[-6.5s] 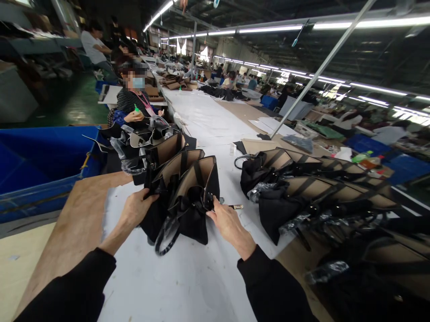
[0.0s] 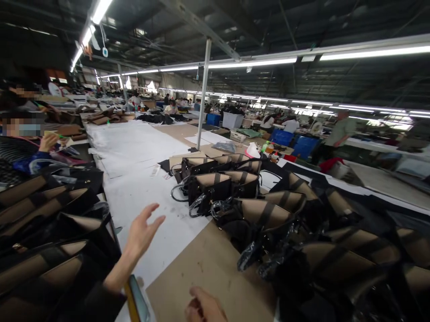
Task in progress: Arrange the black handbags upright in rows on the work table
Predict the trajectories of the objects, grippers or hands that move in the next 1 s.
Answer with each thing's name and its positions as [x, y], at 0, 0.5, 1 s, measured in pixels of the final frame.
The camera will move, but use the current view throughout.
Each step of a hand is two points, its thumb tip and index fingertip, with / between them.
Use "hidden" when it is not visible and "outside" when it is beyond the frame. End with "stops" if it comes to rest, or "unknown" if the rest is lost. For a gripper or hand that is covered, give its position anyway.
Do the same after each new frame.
black handbag with tan lining: [208, 191] [207, 190] [216, 202]
left hand: [163, 218]/[158, 208] [187, 178]/[184, 172] [217, 186]/[218, 180]

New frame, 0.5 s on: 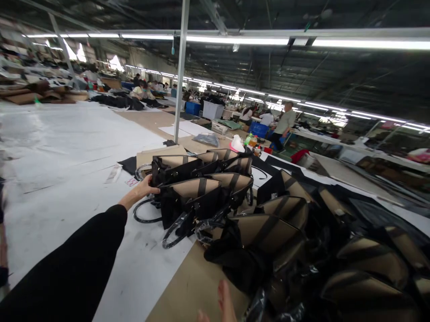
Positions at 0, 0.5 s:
black handbag with tan lining: [190, 204] [202, 218]
black handbag with tan lining: [259, 249] [267, 251]
left hand: [159, 190]/[155, 178] [203, 198]/[204, 187]

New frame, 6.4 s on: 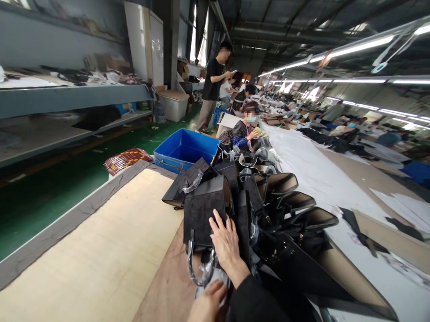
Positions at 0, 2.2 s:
black handbag with tan lining: [329, 277] outside
left hand: [222, 275]/[234, 266] outside
right hand: [217, 234]/[210, 219] outside

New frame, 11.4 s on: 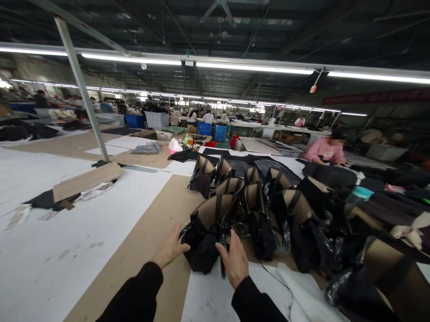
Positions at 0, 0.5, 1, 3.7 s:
black handbag with tan lining: [208, 233] [202, 234] hidden [176, 196]
black handbag with tan lining: [228, 197] [228, 197] [228, 197] [200, 192]
black handbag with tan lining: [203, 176] [203, 176] [203, 176] [228, 195]
right hand: [221, 245]/[232, 233] [212, 246]/[216, 230] [192, 210]/[199, 203] [221, 202]/[222, 203]

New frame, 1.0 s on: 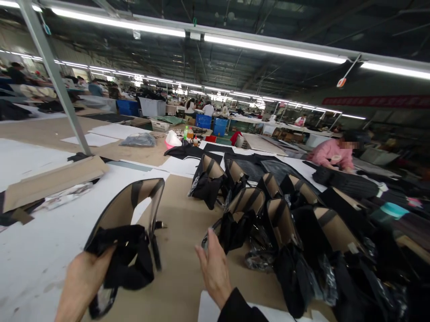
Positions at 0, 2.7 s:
black handbag with tan lining: [240, 219] [208, 208]
black handbag with tan lining: [207, 181] [243, 213]
right hand: [200, 243]/[208, 228] [237, 224]/[237, 224]

